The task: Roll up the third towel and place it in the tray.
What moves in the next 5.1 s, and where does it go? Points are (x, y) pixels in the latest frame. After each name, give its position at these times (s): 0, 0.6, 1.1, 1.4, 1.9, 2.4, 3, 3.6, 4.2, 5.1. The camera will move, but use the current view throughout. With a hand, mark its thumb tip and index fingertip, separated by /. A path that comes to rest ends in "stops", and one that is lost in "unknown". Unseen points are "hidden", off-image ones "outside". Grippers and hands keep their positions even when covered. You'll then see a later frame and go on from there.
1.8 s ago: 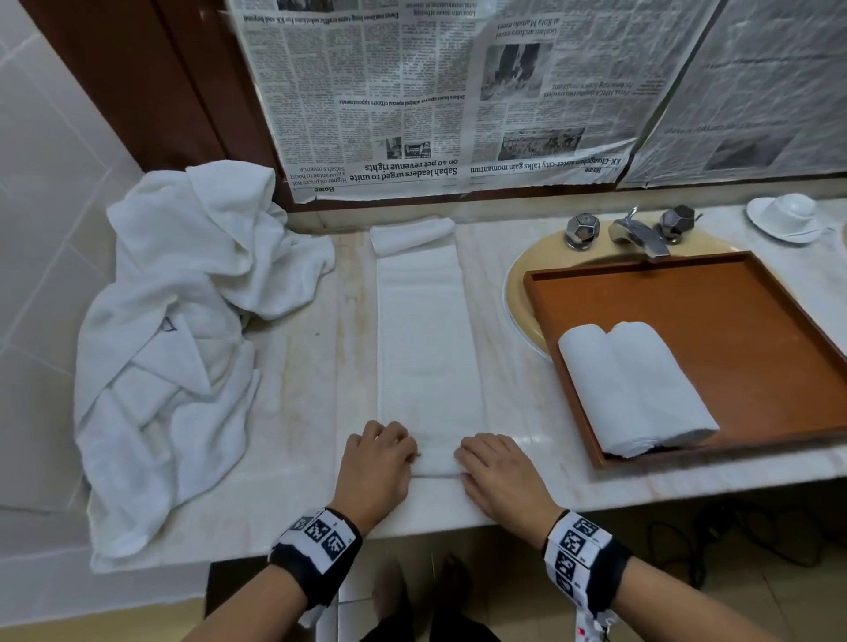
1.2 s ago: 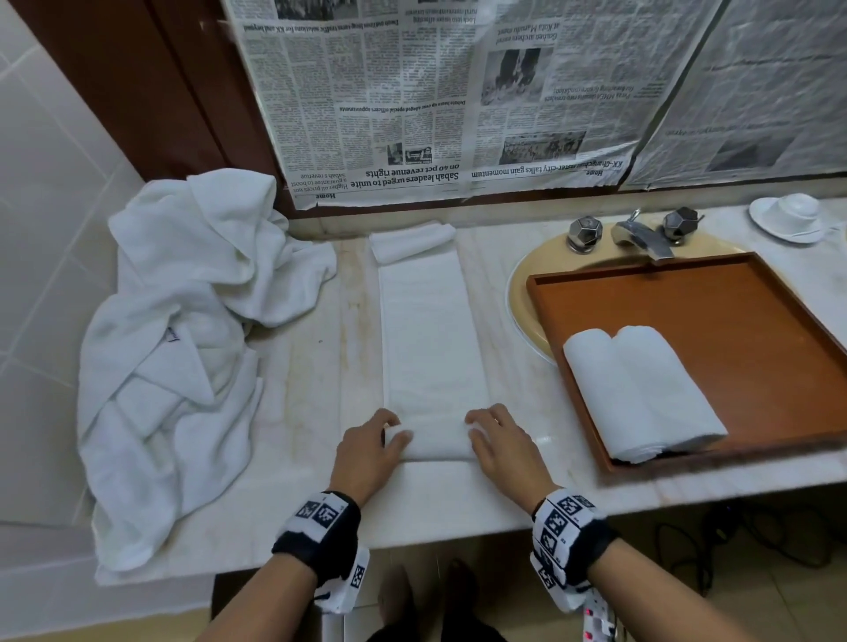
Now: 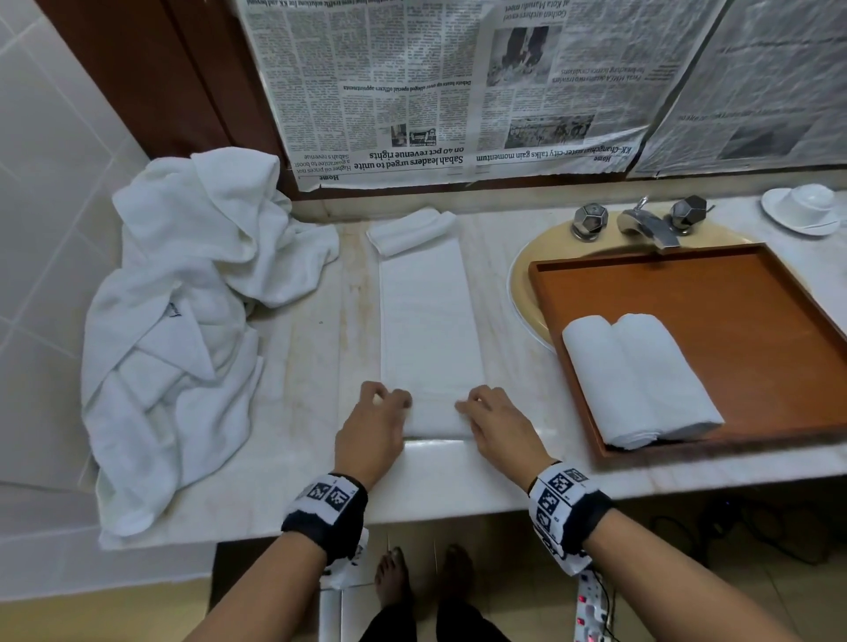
white towel: (429, 338) (428, 333) (427, 330) (427, 333) (429, 337) (427, 346) (426, 347) (424, 352) stops
left hand: (401, 414)/(405, 402) (417, 425)/(405, 415) (408, 393)/(397, 390) (415, 408)/(413, 403) (419, 437)/(419, 398) (425, 445)/(404, 429) (399, 409)/(388, 436) (423, 452)/(410, 421) (415, 418)/(406, 401) (428, 428)/(418, 397)
right hand: (475, 421)/(462, 408) (461, 418)/(462, 409) (463, 392)/(470, 391) (458, 439)/(460, 413) (464, 411)/(465, 409) (480, 444)/(464, 429) (451, 417)/(454, 412) (450, 444)/(450, 408) (453, 425)/(457, 415) (449, 425)/(446, 400)

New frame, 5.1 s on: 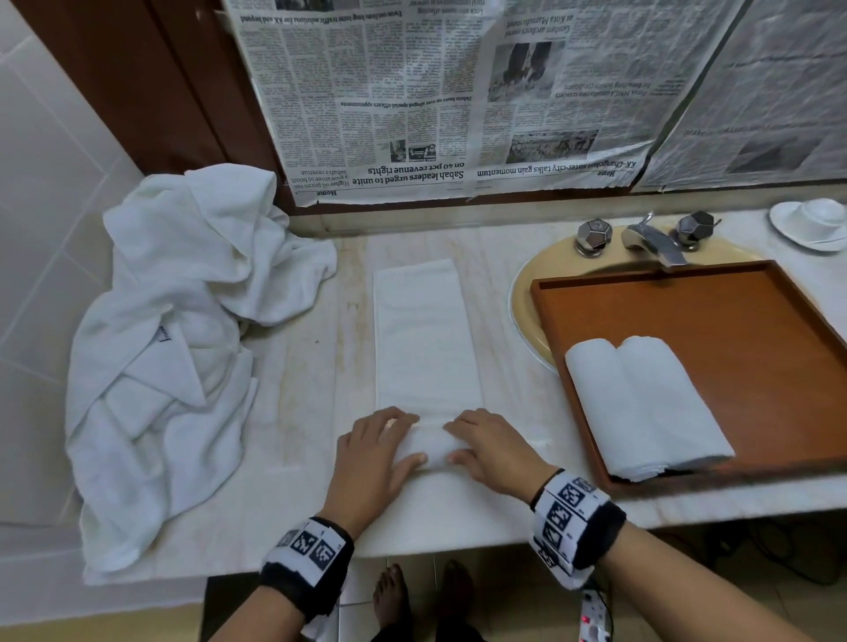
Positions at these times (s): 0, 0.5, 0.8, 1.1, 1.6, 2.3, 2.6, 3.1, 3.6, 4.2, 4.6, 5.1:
white towel: (426, 379) (430, 384) (431, 397) (433, 404) (427, 406) (432, 407) (435, 407) (441, 426) (437, 422) (439, 418) (436, 425) (442, 438)
left hand: (425, 458)/(416, 422) (426, 450)/(423, 434) (430, 466)/(421, 431) (430, 482)/(412, 437) (443, 482)/(401, 446) (434, 458)/(421, 445) (432, 475)/(424, 427) (440, 480)/(435, 464) (439, 474)/(428, 429) (441, 452)/(431, 413) (447, 470)/(427, 422) (425, 474)/(421, 434)
right hand: (448, 453)/(445, 426) (451, 449)/(457, 440) (443, 468)/(448, 436) (438, 467)/(450, 442) (447, 486)/(447, 439) (453, 490)/(455, 433) (453, 459)/(451, 419) (457, 494)/(461, 444) (453, 468)/(462, 426) (460, 430)/(463, 407) (460, 466)/(459, 419) (452, 464)/(457, 427)

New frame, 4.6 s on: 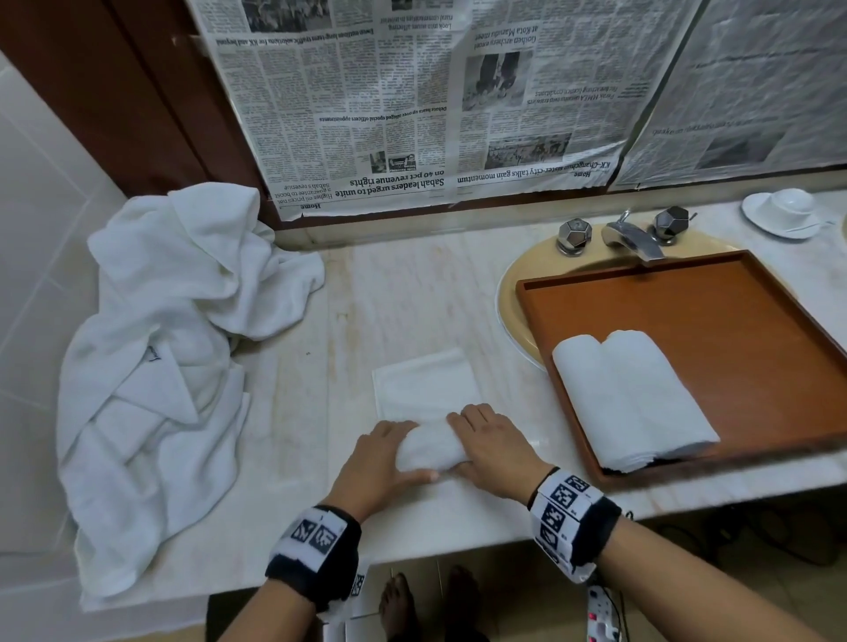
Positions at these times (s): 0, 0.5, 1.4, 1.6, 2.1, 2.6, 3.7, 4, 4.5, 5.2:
white towel: (429, 429) (437, 441) (431, 433) (429, 429) (426, 419) (430, 411) (466, 480) (509, 444) (653, 400) (658, 387)
left hand: (441, 472)/(420, 427) (420, 478)/(414, 439) (434, 464)/(420, 425) (432, 461)/(417, 404) (431, 433)/(417, 404) (434, 433)/(418, 386) (430, 512)/(441, 454) (506, 434)/(505, 400) (706, 348)/(695, 339) (705, 387)/(661, 344)
right hand: (455, 468)/(451, 421) (446, 466)/(450, 429) (461, 484)/(457, 423) (467, 470)/(457, 420) (448, 458)/(448, 403) (433, 435)/(447, 400) (451, 516)/(465, 475) (508, 470)/(510, 422) (727, 422)/(715, 393) (721, 385)/(711, 389)

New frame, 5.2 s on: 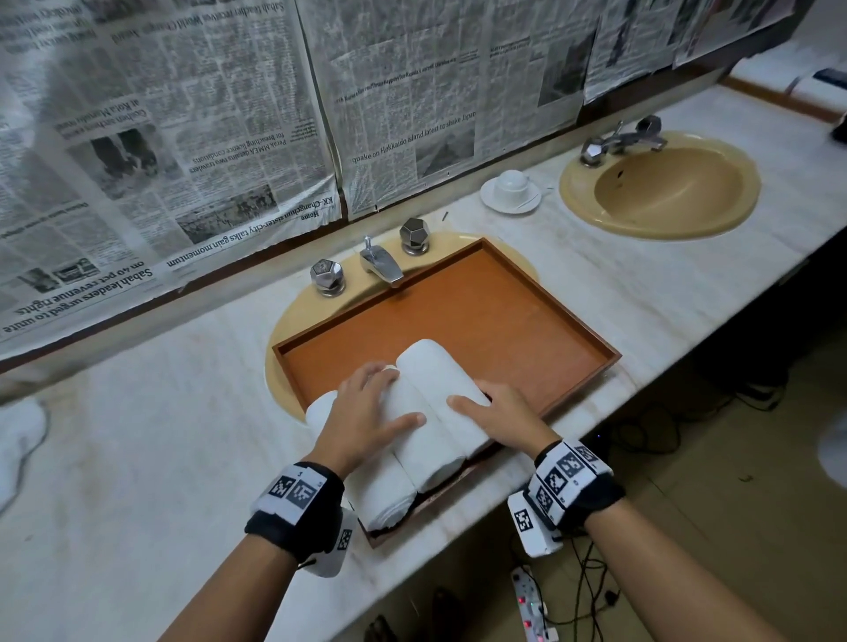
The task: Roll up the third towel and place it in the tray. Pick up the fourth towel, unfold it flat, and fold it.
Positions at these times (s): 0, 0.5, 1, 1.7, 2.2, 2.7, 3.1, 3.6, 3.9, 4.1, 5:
left hand: (422, 415)/(399, 373) (419, 416)/(397, 373) (413, 409)/(390, 368) (374, 432)/(341, 389) (349, 444)/(315, 398) (150, 572)/(118, 522) outside outside outside outside outside
right hand: (452, 397)/(455, 398) (441, 407)/(449, 362) (440, 404)/(456, 359) (425, 416)/(441, 369) (413, 417)/(431, 360) (211, 550)/(233, 462) outside/(18, 579) outside outside outside outside

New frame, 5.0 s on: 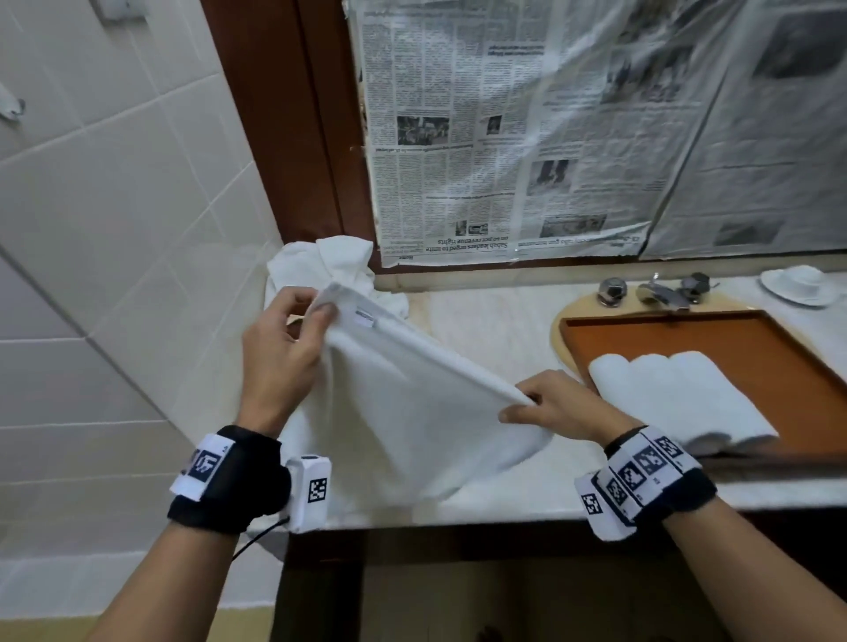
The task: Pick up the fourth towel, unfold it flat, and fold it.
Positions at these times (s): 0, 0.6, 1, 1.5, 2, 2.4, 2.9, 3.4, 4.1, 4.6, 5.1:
white towel: (404, 410) (474, 434) (443, 466) (481, 504) (492, 538) (498, 599) (499, 535) (459, 485) (482, 407) (476, 389) (474, 378)
left hand: (326, 304)/(327, 304) (379, 353)/(380, 356) (394, 465)/(393, 468) (422, 465)/(417, 460) (451, 498)/(438, 510) (464, 560)/(466, 566) (398, 472)/(407, 475) (360, 383)/(359, 387) (386, 310)/(387, 315) (397, 310)/(402, 314) (407, 318)/(397, 312)
right hand: (501, 415)/(531, 422) (584, 359)/(586, 350) (513, 465)/(509, 469) (537, 476)/(533, 478) (540, 536)/(539, 538) (541, 520)/(533, 521) (564, 464)/(567, 474) (576, 397)/(577, 399) (556, 295)/(556, 301) (529, 309)/(526, 311) (506, 317)/(512, 304)

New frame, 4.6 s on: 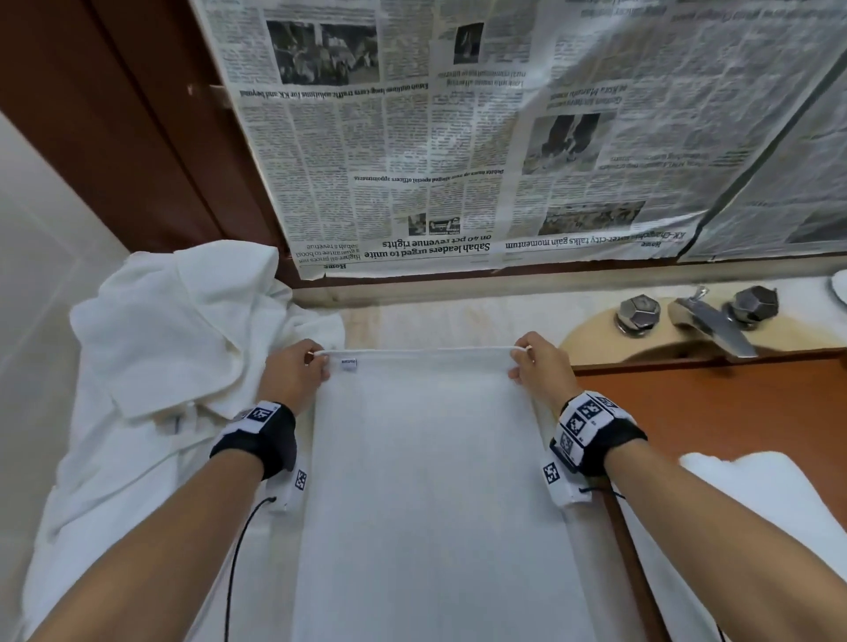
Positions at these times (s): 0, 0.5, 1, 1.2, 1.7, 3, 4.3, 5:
white towel: (437, 496) (434, 474) (429, 477) (434, 477) (436, 482) (444, 492) (476, 492) (393, 474)
left hand: (320, 358)/(327, 365) (337, 367)/(323, 354) (372, 381)/(369, 354) (352, 384)/(341, 357) (359, 383)/(336, 351) (430, 397)/(418, 379) (504, 326)/(504, 325) (350, 365)/(343, 380)
right hand: (519, 352)/(515, 358) (485, 363)/(494, 337) (438, 380)/(442, 351) (479, 372)/(483, 345) (477, 378)/(485, 348) (550, 444)/(554, 441) (543, 414)/(552, 419) (373, 454)/(371, 453)

